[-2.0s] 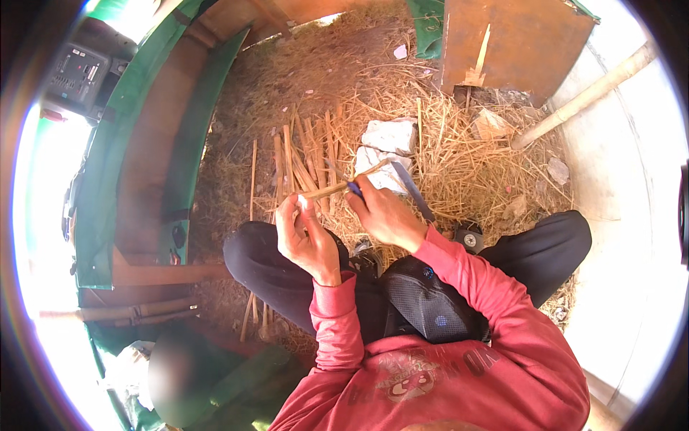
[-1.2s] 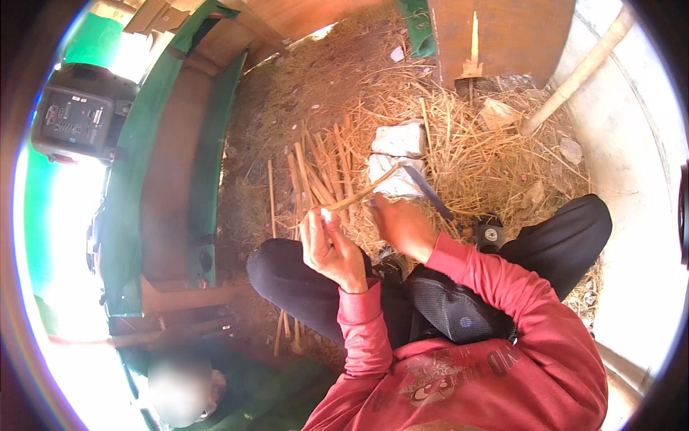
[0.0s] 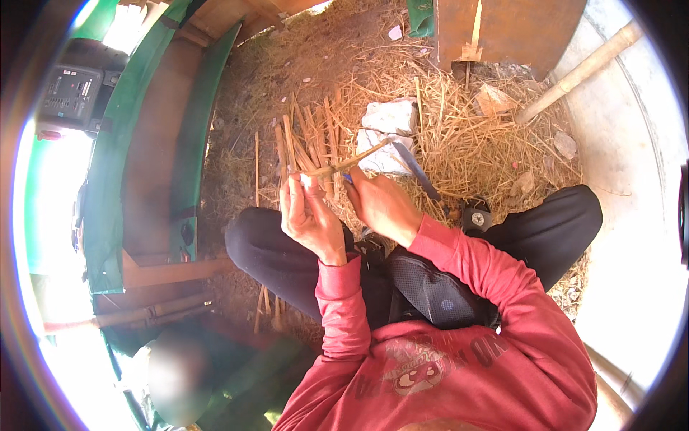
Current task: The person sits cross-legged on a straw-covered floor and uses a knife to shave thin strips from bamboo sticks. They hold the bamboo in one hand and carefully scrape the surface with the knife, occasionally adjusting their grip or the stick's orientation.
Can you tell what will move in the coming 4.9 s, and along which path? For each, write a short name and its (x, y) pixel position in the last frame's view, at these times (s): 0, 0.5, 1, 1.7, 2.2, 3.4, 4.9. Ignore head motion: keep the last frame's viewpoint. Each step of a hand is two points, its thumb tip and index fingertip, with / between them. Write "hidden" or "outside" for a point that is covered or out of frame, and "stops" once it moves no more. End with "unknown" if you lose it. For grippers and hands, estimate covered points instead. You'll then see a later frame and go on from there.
small blue-handled knife: (348, 178) (358, 169) (382, 138) (353, 173) (371, 167) (338, 187) (345, 180)
right hand: (347, 192)/(353, 182) (357, 179)/(367, 173) (378, 146)/(386, 147) (354, 183)/(362, 178) (370, 179)/(378, 176) (342, 200)/(351, 193) (346, 191)/(354, 181)

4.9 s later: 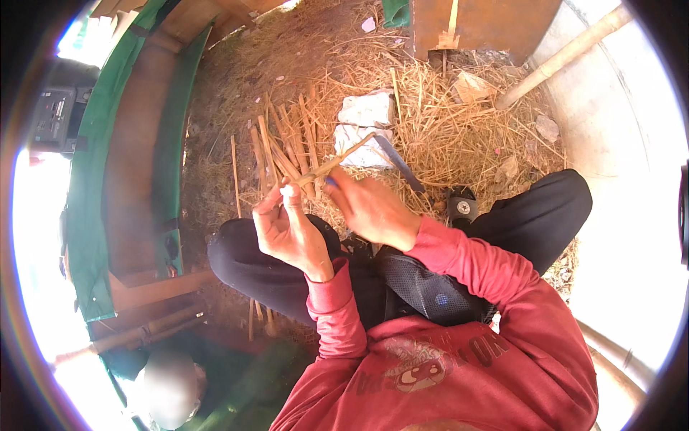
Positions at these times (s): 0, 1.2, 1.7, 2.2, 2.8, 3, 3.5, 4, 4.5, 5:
thin bamboo stick: (335, 162) (314, 164) (308, 151) (294, 156) (280, 185) (288, 183) (309, 179) (311, 176) (315, 178) (317, 181)
small blue-handled knife: (329, 181) (358, 166) (341, 169) (337, 169) (350, 173) (335, 175) (327, 187) (333, 182) stops
left hand: (286, 188)/(279, 188) (297, 182)/(286, 191) (299, 175)/(289, 188) (284, 179)/(276, 192) (274, 187)/(268, 197) (273, 182)/(269, 191) (285, 184)/(277, 196) (281, 183)/(274, 193) (284, 190)/(276, 197) (280, 190)/(274, 200)
right hand: (331, 192)/(338, 180) (359, 174)/(363, 171) (342, 177)/(349, 171) (340, 179)/(347, 171) (345, 179)/(354, 173) (330, 181)/(341, 174) (323, 195)/(330, 185) (334, 194)/(339, 183) stops

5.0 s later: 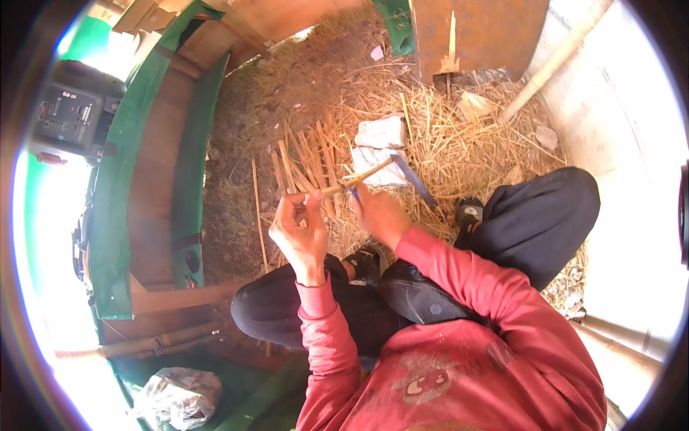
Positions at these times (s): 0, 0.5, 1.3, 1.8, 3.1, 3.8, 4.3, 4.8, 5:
thin bamboo stick: (346, 185) (355, 183) (350, 167) (349, 172) stops
small blue-handled knife: (354, 193) (375, 182) (343, 195) (350, 189) (358, 181) (359, 181) (334, 187) (343, 187) (346, 182)
left hand: (314, 192)/(307, 202) (330, 190)/(318, 194) (317, 188)/(310, 173) (312, 190)/(304, 179) (319, 178)/(312, 193) (309, 183)/(304, 197) (308, 183)/(303, 188) (318, 183)/(312, 183) (314, 182)/(308, 182)
right hand: (355, 201)/(362, 190) (375, 187)/(382, 183) (343, 206)/(348, 196) (362, 203)/(366, 193) (357, 187)/(363, 179) (359, 193)/(365, 184) (335, 201)/(340, 194) (345, 201)/(351, 193) (348, 197)/(354, 187)

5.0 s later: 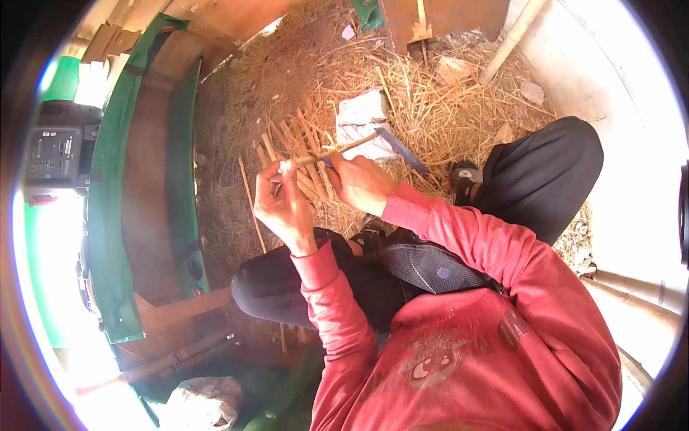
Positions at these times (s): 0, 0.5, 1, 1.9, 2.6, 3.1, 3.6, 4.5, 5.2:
thin bamboo stick: (328, 154) (328, 153) (335, 153) (329, 149) (328, 151) (336, 144) (336, 145) (340, 144) (325, 152)
small blue-handled knife: (326, 162) (332, 162) (355, 156) (315, 168) (334, 166) (322, 172) (320, 177) (328, 170) (334, 159)
left hand: (291, 166)/(285, 168) (285, 164)/(281, 168) (295, 164)/(288, 164) (288, 173)/(282, 171) (294, 173)/(286, 163) (295, 171)/(284, 163) (297, 171)/(292, 173) (304, 166)/(303, 165) (294, 163)/(294, 164)
right hand: (330, 176)/(336, 166) (334, 169)/(341, 160) (356, 162)/(365, 154) (320, 184)/(328, 174) (337, 177)/(343, 174) (324, 184)/(327, 166) (324, 188)/(332, 173) (330, 180)/(333, 164) (333, 169)/(340, 166)

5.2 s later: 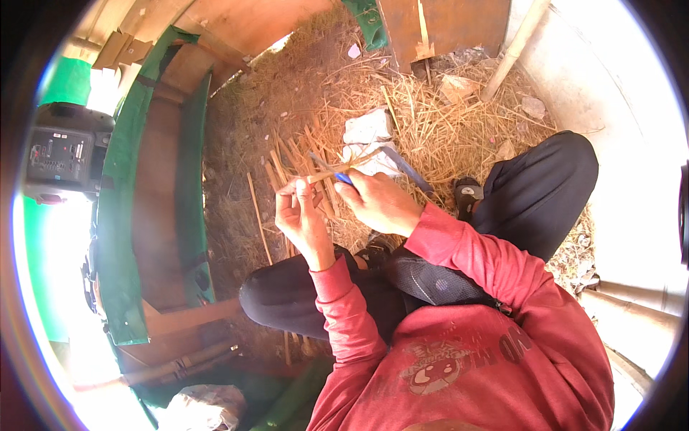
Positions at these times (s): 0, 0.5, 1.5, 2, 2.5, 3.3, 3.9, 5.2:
small blue-handled knife: (341, 178) (384, 183) (328, 198) (350, 180) (359, 182) (337, 185) (362, 178) (333, 185)
left hand: (303, 182)/(303, 183) (297, 189)/(297, 186) (302, 201)/(296, 195) (307, 190)/(299, 184) (301, 190)/(294, 184) (299, 192)/(295, 192) (315, 185)/(311, 183) (301, 192)/(297, 187)
right hand: (341, 188)/(347, 184) (379, 189)/(389, 188) (334, 203)/(339, 192) (351, 189)/(357, 184) (356, 193)/(361, 184) (350, 187)/(356, 180) (359, 184)/(368, 181) (341, 191)/(348, 185)

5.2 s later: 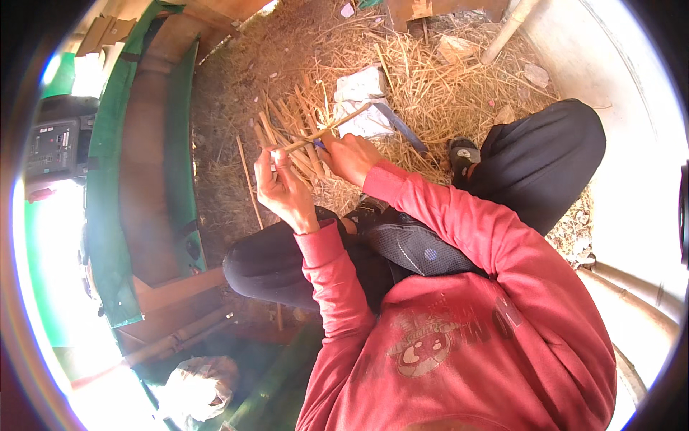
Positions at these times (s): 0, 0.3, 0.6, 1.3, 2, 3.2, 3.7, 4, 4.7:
thin bamboo stick: (323, 131) (326, 125) (311, 107) (283, 99) hidden hidden (285, 103) (292, 105) (299, 102)
small blue-handled knife: (319, 143) (354, 129) (369, 154) (409, 188) stops
long steel machete: (402, 127) (402, 127) (402, 127) (409, 127) (405, 114) (427, 103) (391, 22) (434, 3) (396, 24)
left hand: (282, 151)/(278, 145) (282, 134)/(275, 128) (270, 100)/(267, 102) (265, 91)/(261, 89) (272, 94)/(265, 91) (274, 89)/(271, 88) (267, 95)/(264, 92) stops
right hand: (328, 150)/(336, 143) (347, 136)/(361, 140) (361, 158)/(381, 165) (431, 162)/(441, 153) (421, 122)/(442, 118) (447, 98)/(443, 83) (448, 44)/(447, 36) (445, 53)/(439, 37) (446, 59)/(449, 43)

